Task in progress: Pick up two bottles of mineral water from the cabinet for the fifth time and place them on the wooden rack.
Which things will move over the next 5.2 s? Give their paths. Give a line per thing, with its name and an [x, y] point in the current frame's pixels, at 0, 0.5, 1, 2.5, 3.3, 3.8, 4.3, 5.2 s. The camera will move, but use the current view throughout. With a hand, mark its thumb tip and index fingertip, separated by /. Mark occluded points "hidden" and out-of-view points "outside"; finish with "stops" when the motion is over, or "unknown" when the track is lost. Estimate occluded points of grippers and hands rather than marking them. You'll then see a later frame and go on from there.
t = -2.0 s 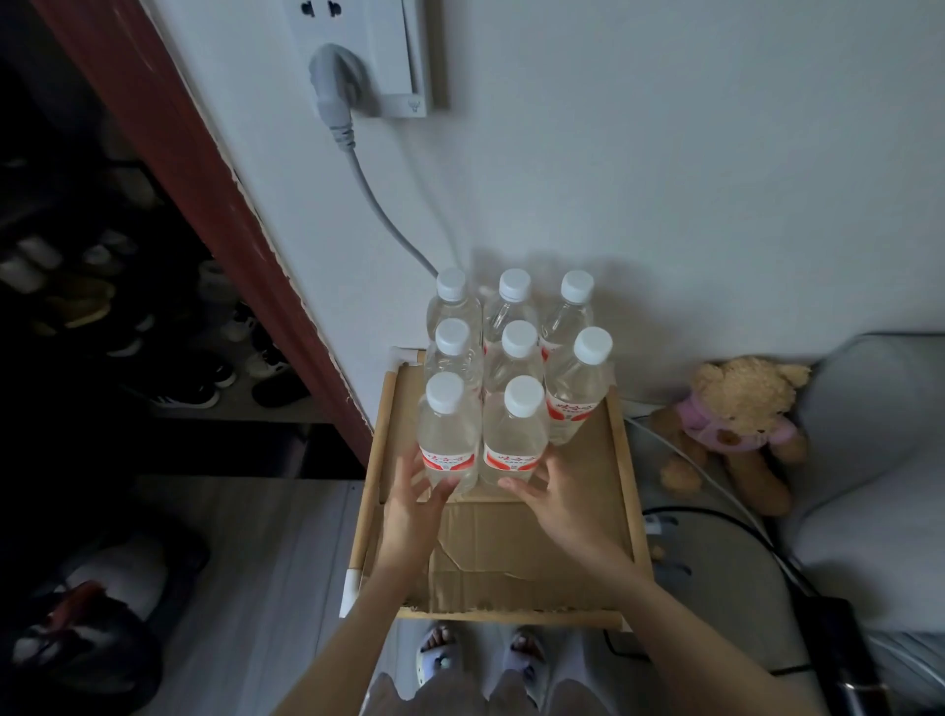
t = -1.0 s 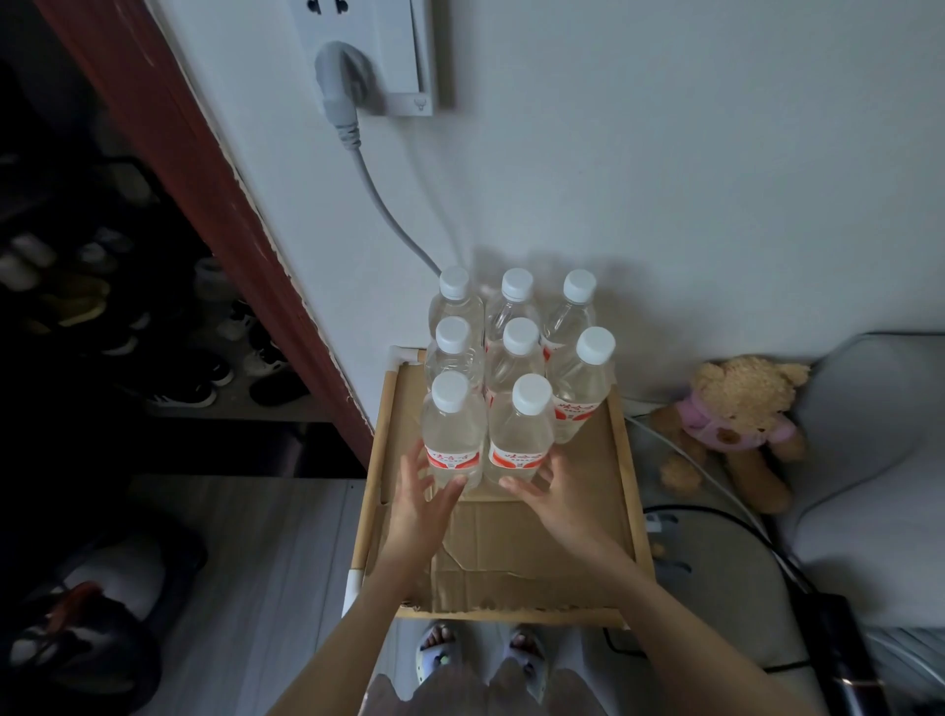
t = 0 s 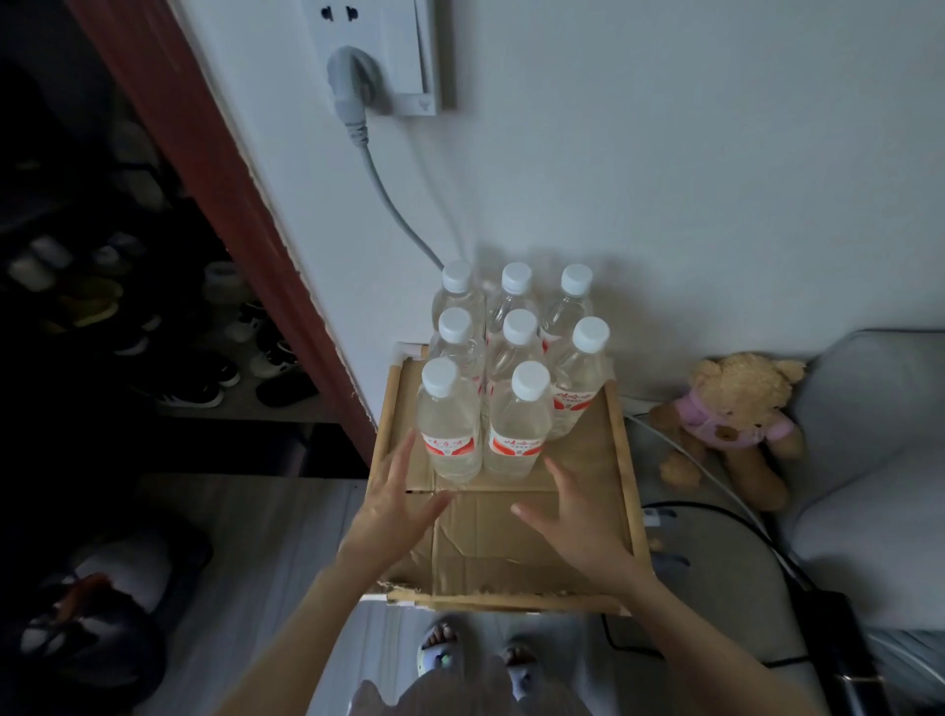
left hand: [457, 489]/[413, 424] outside/[340, 649] unknown
right hand: [509, 500]/[543, 446] [469, 656]/[452, 554] unknown

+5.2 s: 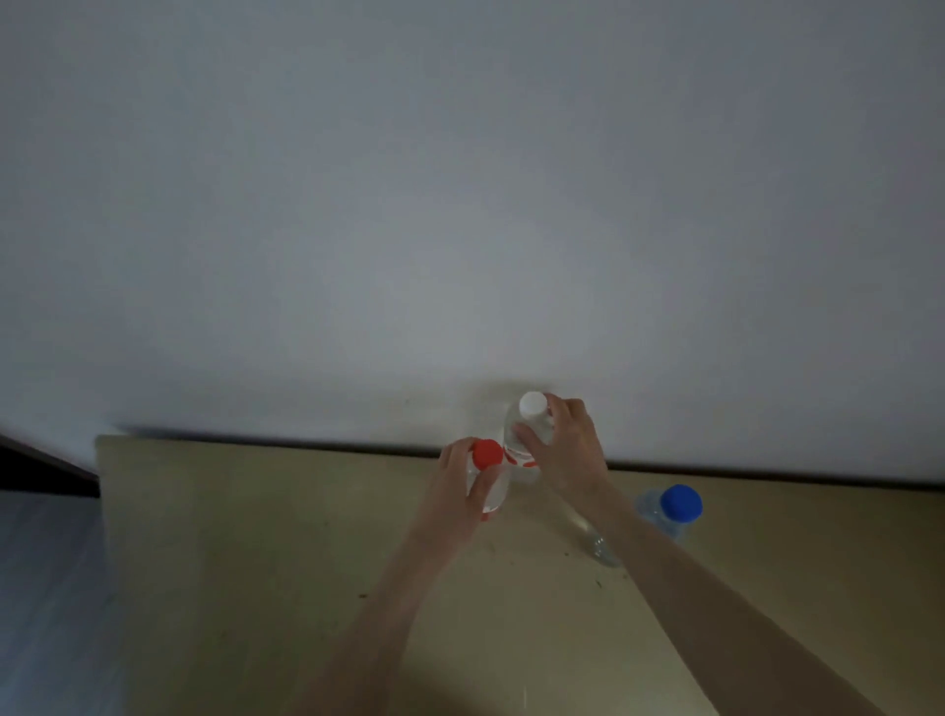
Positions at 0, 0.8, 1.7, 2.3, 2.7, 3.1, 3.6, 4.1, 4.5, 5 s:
red-capped water bottle: [489, 481] [438, 630] hidden hidden hidden hidden hidden hidden hidden hidden
white-capped water bottle with red and white label: [526, 438] [546, 664] hidden hidden hidden hidden hidden hidden hidden hidden
left hand: [497, 461]/[480, 442] [465, 554]/[466, 557] unknown
right hand: [516, 425]/[540, 398] [573, 639]/[581, 627] unknown

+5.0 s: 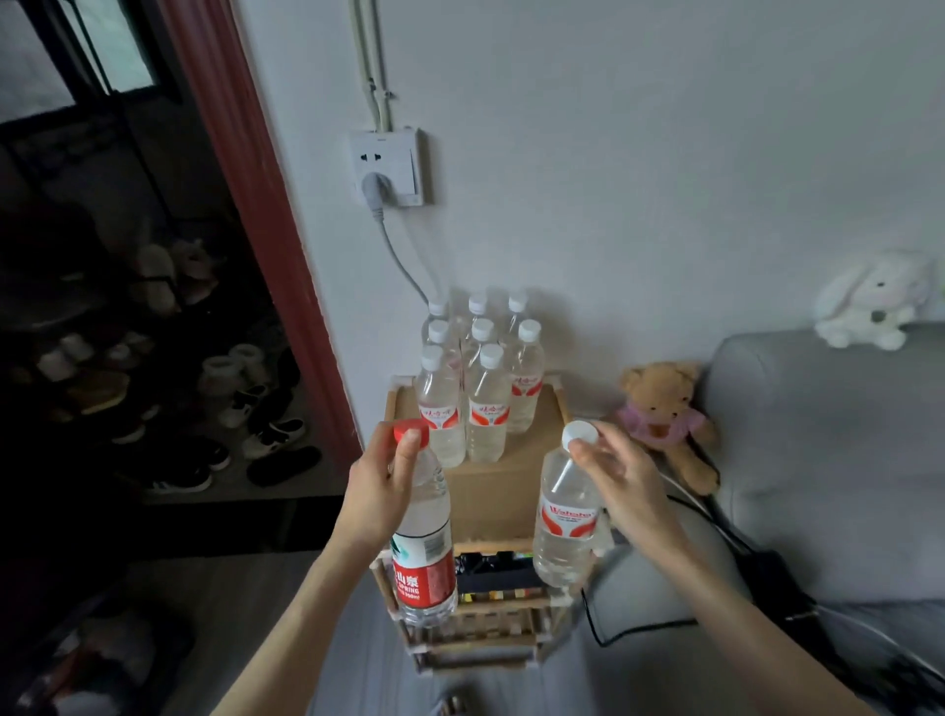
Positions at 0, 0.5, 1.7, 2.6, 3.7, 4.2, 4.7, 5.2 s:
red-capped water bottle: [421, 531] [438, 447] [453, 444] [454, 447] [460, 441] [458, 438] [455, 434] [450, 429]
white-capped water bottle with red and white label: [569, 509] [528, 393] [546, 391] [540, 388] [536, 386] [536, 383] [534, 384] [529, 370]
left hand: [420, 425]/[422, 426] [445, 387]/[448, 390] [454, 405]/[461, 381] [443, 403]/[453, 375] [446, 408]/[473, 384] [448, 398]/[467, 379] [447, 399]/[469, 386] [435, 349]/[418, 322]
right hand: [567, 446]/[568, 425] [535, 370]/[533, 361] [540, 380]/[545, 360] [531, 379]/[538, 360] [534, 369]/[532, 347] [531, 376]/[536, 354] [531, 376]/[536, 355] [519, 345]/[530, 327]

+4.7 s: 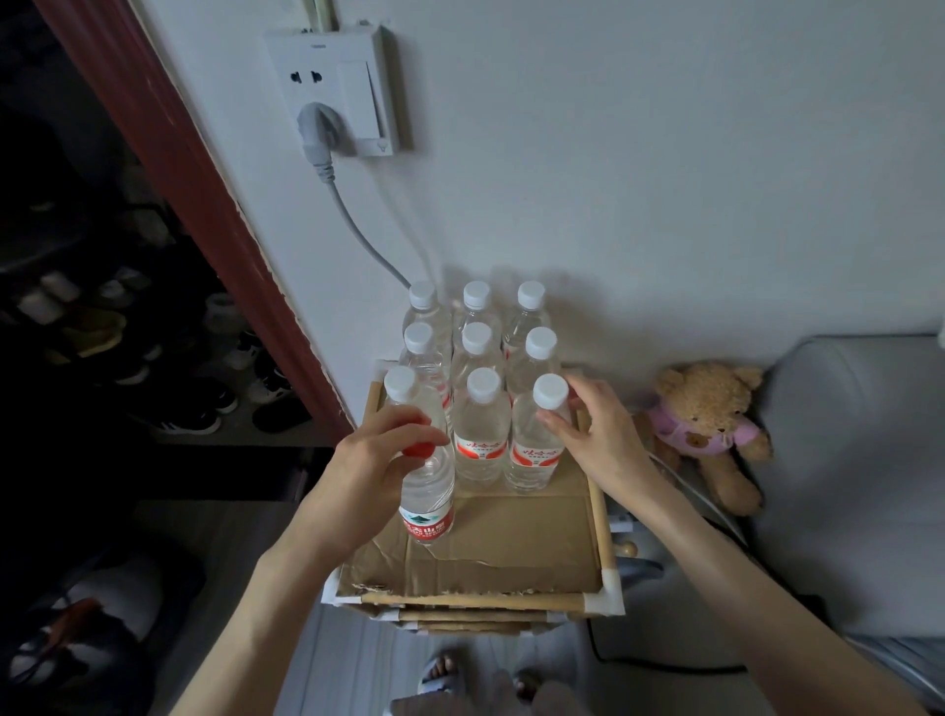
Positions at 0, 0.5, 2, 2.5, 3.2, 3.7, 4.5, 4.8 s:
left hand: [414, 452]/[446, 437] [401, 380]/[381, 337] [444, 382]/[431, 350] [428, 385]/[407, 358] [365, 397]/[405, 393] stops
right hand: [537, 412]/[547, 377] [519, 383]/[539, 348] [480, 407]/[491, 362] [525, 375]/[528, 348] [578, 428]/[564, 423] [528, 450]/[556, 416] [525, 445]/[550, 423] [526, 453]/[531, 450]

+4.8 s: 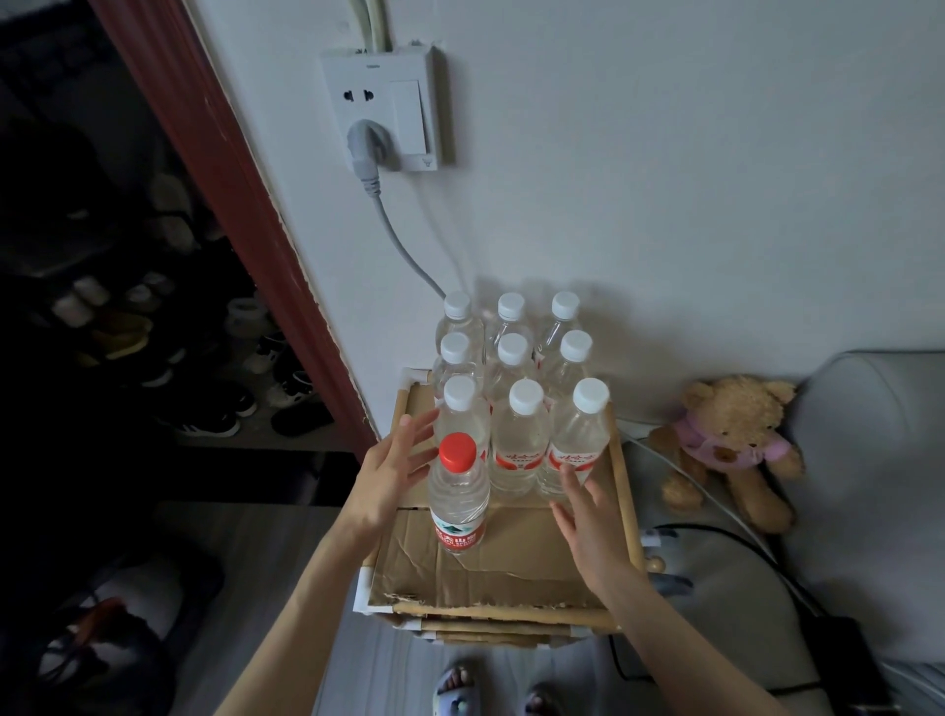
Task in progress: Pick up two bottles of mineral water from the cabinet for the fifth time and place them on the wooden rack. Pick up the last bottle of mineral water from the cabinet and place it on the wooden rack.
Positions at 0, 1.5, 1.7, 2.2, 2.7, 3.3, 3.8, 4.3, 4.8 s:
left hand: [409, 413]/[442, 408] [417, 421]/[437, 412] [412, 467]/[408, 430] outside unknown
right hand: [561, 466]/[562, 462] [546, 478]/[575, 444] [559, 500]/[611, 439] [530, 685]/[537, 570] unknown

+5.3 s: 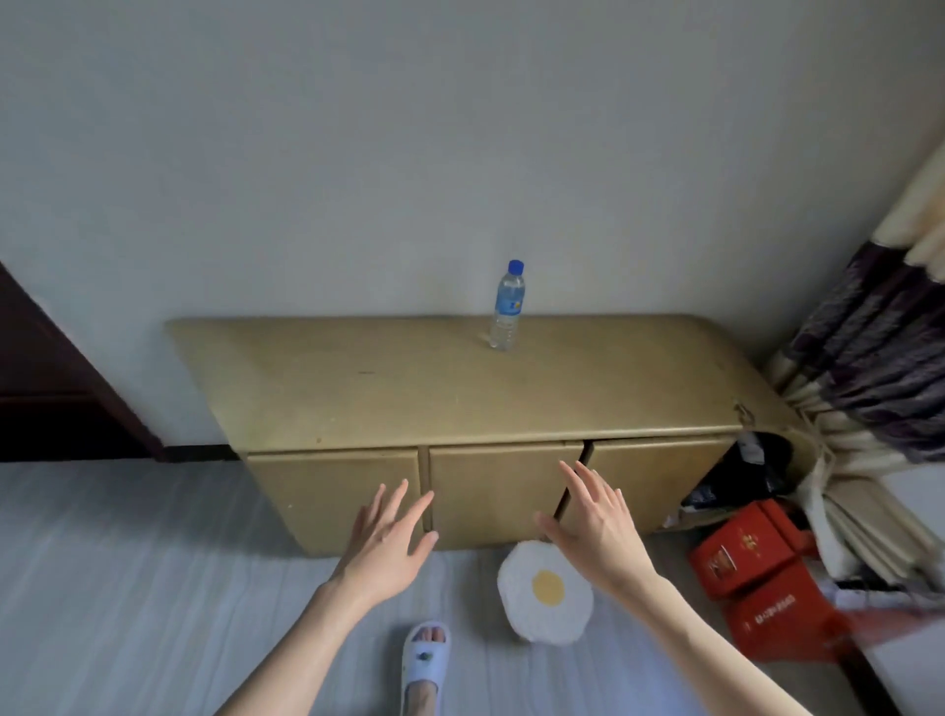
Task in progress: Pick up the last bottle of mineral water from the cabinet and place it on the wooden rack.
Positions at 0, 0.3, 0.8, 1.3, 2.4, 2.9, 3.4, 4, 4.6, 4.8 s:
left hand: [433, 526]/[430, 483] [443, 396]/[444, 374] [446, 379]/[449, 361] [456, 373]/[456, 360] unknown
right hand: [536, 508]/[562, 453] [519, 371]/[537, 355] [495, 298]/[509, 281] [508, 300]/[521, 288] unknown

